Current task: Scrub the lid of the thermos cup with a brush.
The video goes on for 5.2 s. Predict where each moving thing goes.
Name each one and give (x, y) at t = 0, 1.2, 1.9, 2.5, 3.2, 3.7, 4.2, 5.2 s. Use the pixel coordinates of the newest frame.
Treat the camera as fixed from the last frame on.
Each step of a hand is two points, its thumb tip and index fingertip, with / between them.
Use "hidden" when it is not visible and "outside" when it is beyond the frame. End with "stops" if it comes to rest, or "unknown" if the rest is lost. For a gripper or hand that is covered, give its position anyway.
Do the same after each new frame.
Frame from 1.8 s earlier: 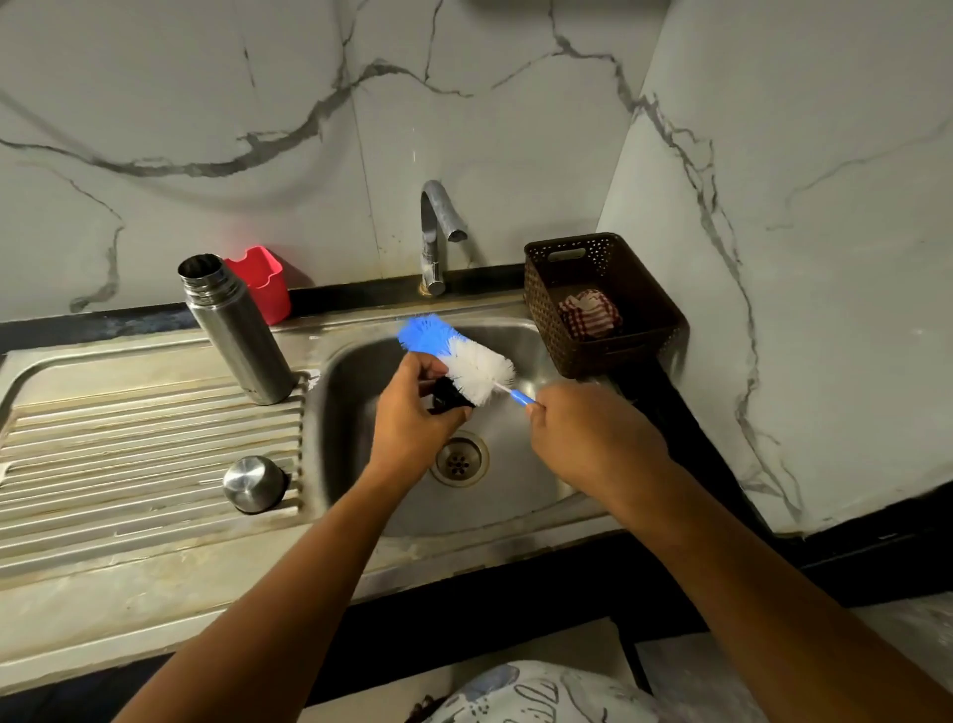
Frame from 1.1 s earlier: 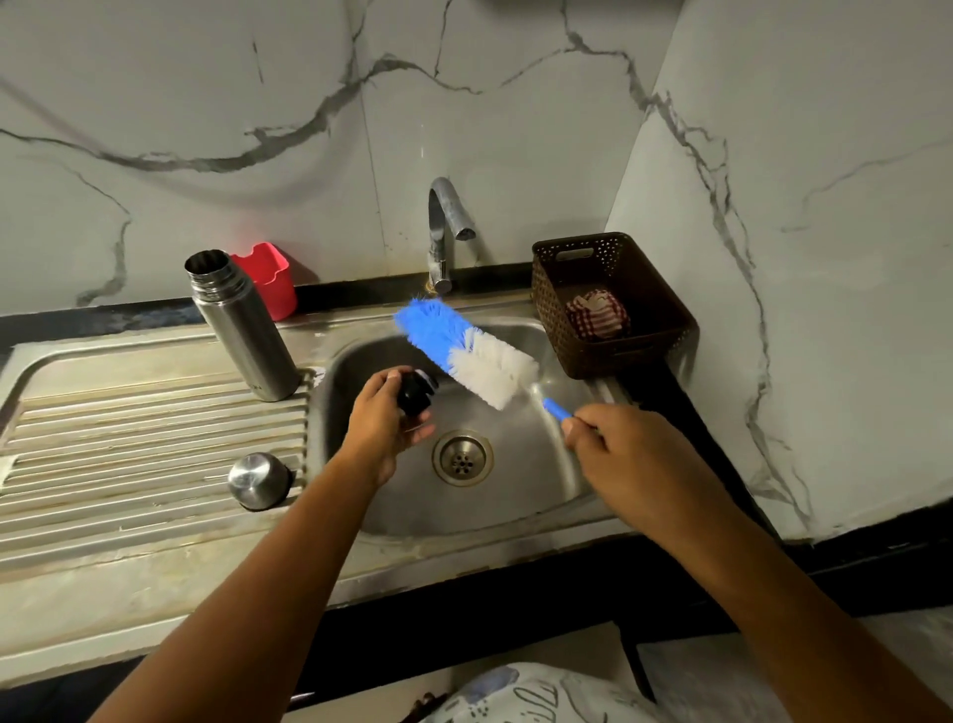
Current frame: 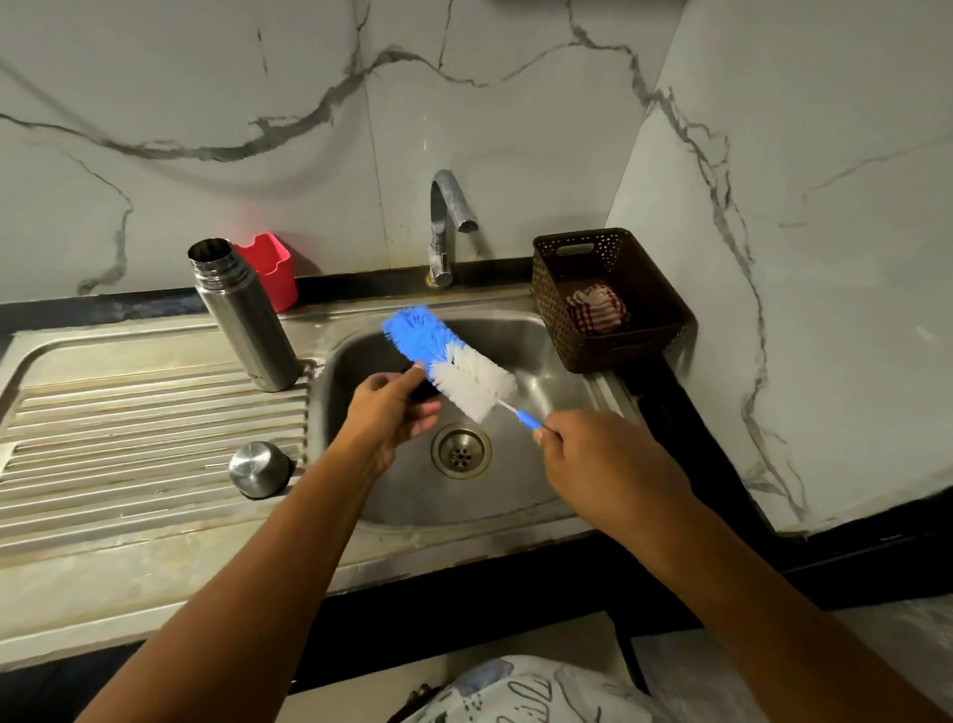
blue and white bottle brush: (474, 382) (474, 367) (509, 365) (480, 384) (494, 353) (504, 363) (481, 366) (486, 348)
black thermos stopper lid: (423, 389) (421, 382) (403, 378) (407, 384) (414, 361) (407, 361) (418, 370) (410, 374)
left hand: (425, 365)/(416, 380) (410, 356)/(427, 379) (394, 366)/(406, 381) (399, 364)/(415, 379) (393, 359)/(415, 355) (395, 358)/(412, 357) (416, 365)/(426, 353) (398, 337)/(423, 364)
right hand: (542, 422)/(556, 453) (542, 402)/(556, 430) (593, 415)/(581, 423) (562, 413)/(542, 399) (580, 389)/(560, 399) (588, 401)/(569, 396) (558, 394)/(542, 398) (566, 391)/(544, 374)

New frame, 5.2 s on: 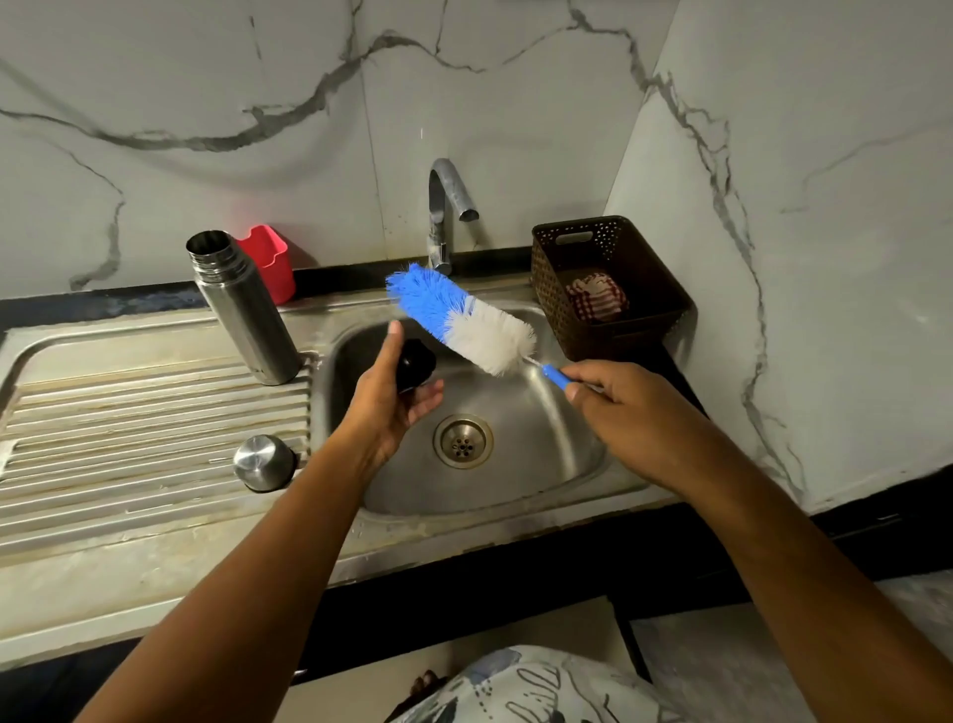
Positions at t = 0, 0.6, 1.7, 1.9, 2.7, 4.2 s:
blue and white bottle brush: (491, 337) (510, 358) (503, 345) (501, 354) (497, 358) (510, 344)
black thermos stopper lid: (414, 365) (418, 359) (458, 377) (452, 369) (433, 373) (443, 353)
left hand: (402, 328)/(427, 354) (413, 355)/(415, 363) (463, 387)/(448, 361) (441, 362)/(435, 362) (428, 355)/(439, 367) (439, 365)/(440, 361)
right hand: (572, 379)/(550, 363) (596, 394)/(566, 361) (581, 371)/(550, 356) (585, 380)/(554, 357) (584, 383)/(554, 356) (582, 391)/(556, 367)

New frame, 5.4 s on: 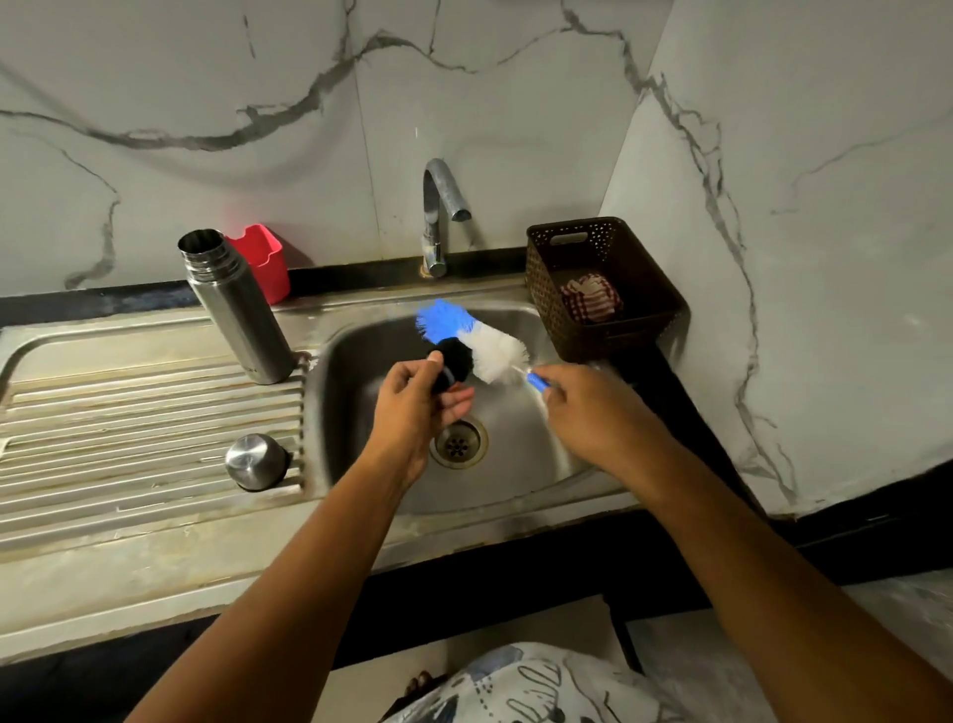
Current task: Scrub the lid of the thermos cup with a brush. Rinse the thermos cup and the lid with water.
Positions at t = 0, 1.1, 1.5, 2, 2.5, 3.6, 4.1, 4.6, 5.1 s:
blue and white bottle brush: (494, 353) (478, 342) (483, 348) (466, 361) (485, 370) (460, 354) (440, 330) (391, 325) (345, 232)
black thermos stopper lid: (451, 362) (430, 358) (437, 365) (396, 355) (429, 352) (430, 376) (356, 356) (274, 402) (275, 404)
left hand: (438, 358)/(435, 370) (433, 368)/(448, 363) (427, 373)/(449, 374) (406, 359)/(407, 367) (414, 351)/(424, 353) (422, 373)/(415, 366) (346, 361)/(339, 350) (275, 400)/(268, 382) (283, 372)/(262, 359)
right hand: (552, 383)/(533, 363) (541, 399)/(523, 365) (546, 391)/(526, 362) (542, 408)/(519, 382) (543, 414)/(526, 380) (522, 393)/(493, 354) (488, 363)/(473, 340) (432, 355)/(421, 332) (393, 253)/(376, 245)

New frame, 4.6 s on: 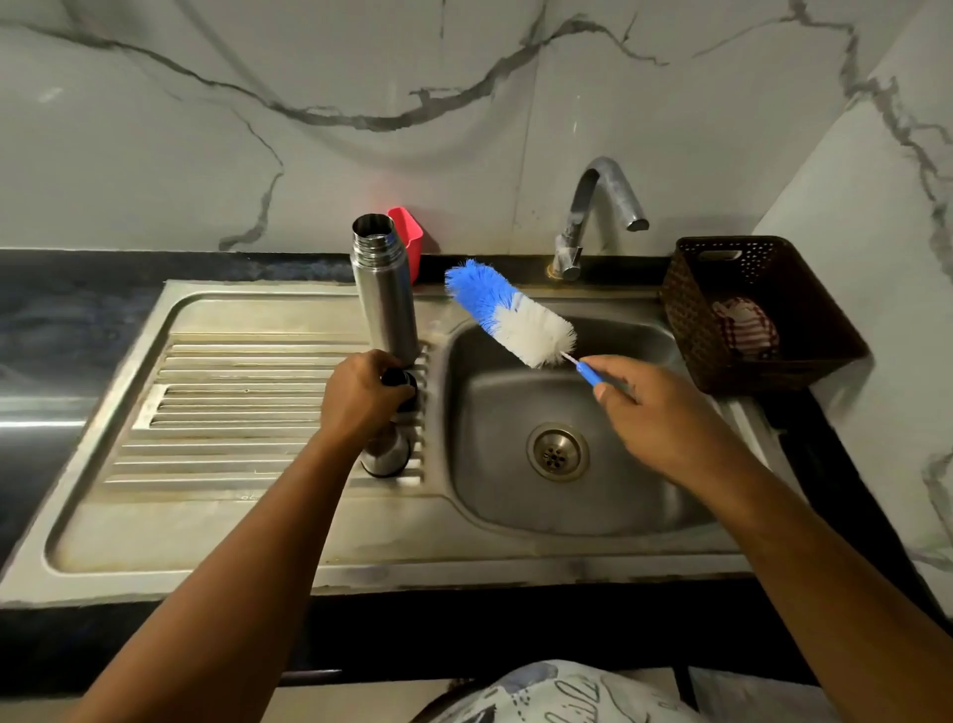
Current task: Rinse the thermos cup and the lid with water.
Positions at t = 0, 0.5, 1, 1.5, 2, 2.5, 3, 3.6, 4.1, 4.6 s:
blue and white bottle brush: (535, 331) (509, 230) (449, 179) (415, 161) (422, 180) (405, 201) (402, 189) stops
stainless steel thermos body: (386, 297) (386, 297) (386, 297) (386, 297) (386, 297) (386, 297) (389, 294) (506, 314) (569, 346) (567, 350)
left hand: (406, 390)/(400, 370) (422, 364)/(403, 348) (459, 338)/(448, 332) (413, 329)/(402, 328) (397, 285)/(353, 284) (403, 280)/(337, 260) (421, 279)/(355, 246) (541, 313)/(504, 271) (599, 345)/(570, 305) (596, 344)/(566, 310)
right hand: (598, 378)/(582, 349) (582, 264)/(559, 252) (521, 144)/(515, 151) (448, 70)/(458, 67) (462, 85)/(458, 80) (426, 130)/(429, 125) (443, 98)/(412, 83) (545, 327)/(543, 305) (599, 255)/(594, 251) (566, 249)/(566, 254)

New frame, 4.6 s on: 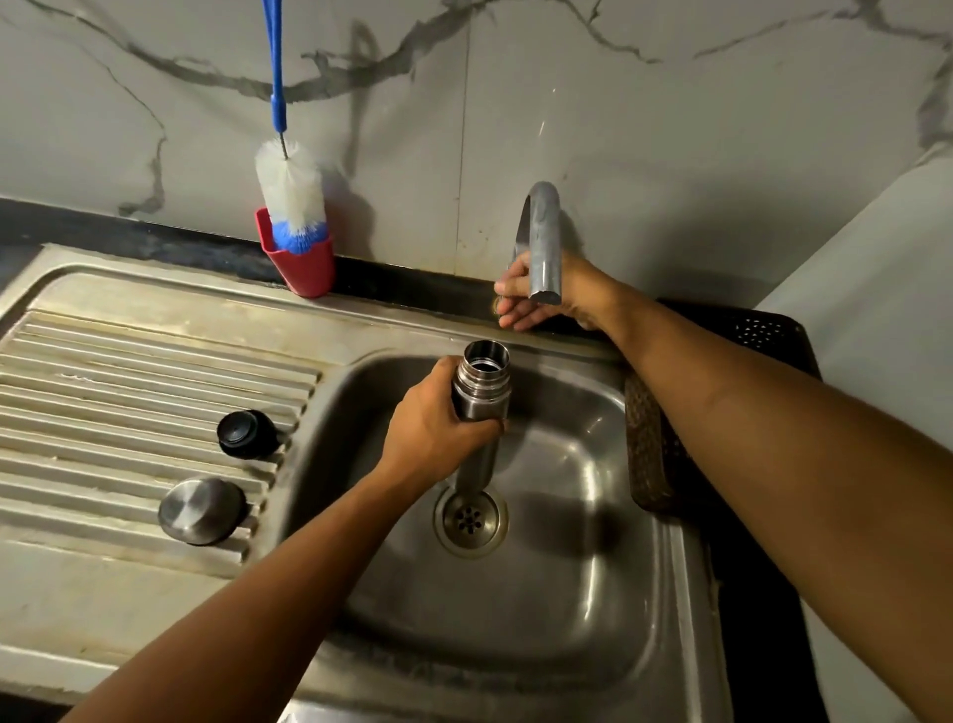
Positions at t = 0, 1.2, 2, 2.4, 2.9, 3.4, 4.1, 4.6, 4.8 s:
stainless steel thermos body: (479, 416) (533, 459) (519, 462) (532, 413) (508, 428) (499, 412) (491, 429) (475, 477) (480, 472)
chrome tap lever: (506, 297) (487, 311) stops
left hand: (502, 426)/(477, 371) (551, 340)/(547, 345) (561, 348)/(560, 342) (524, 342)/(547, 335) (499, 315)/(534, 347) (478, 307)/(516, 337) (471, 320)/(507, 349) (491, 376)/(503, 385) (503, 420)/(507, 405)
right hand: (501, 289)/(501, 295) (532, 374)/(482, 416) (490, 442)/(486, 414) (491, 424)/(521, 368) (478, 436)/(502, 382) (469, 429)/(496, 372) (462, 436)/(488, 382) (481, 423)/(477, 428) (491, 410)/(470, 434)

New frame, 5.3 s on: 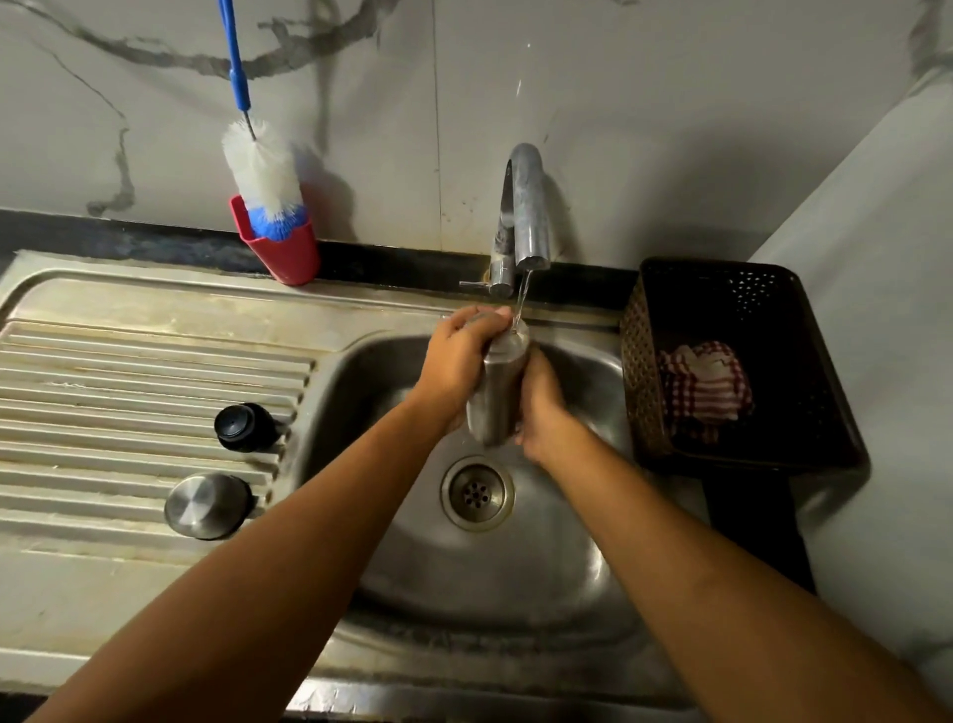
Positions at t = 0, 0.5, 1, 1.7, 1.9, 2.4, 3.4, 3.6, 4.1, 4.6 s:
stainless steel thermos body: (497, 385) (508, 401) (504, 412) (505, 399) (515, 401) (503, 395) (502, 412) (513, 414) (509, 400) (498, 381)
left hand: (504, 320)/(512, 329) (523, 284)/(517, 299) (537, 294)/(521, 305) (486, 300)/(513, 298) (501, 299)/(520, 299) (477, 299)/(500, 289) (527, 298)/(535, 318) (545, 314)/(536, 330) (525, 284)/(541, 296) (521, 272)/(470, 269)
right hand: (517, 329)/(483, 356) (540, 294)/(484, 313) (534, 308)/(487, 336) (536, 302)/(480, 345) (551, 303)/(492, 337) (530, 305)/(480, 340) (533, 334)/(508, 354) (549, 336)/(525, 356) (541, 306)/(493, 335) (513, 313)/(489, 311)

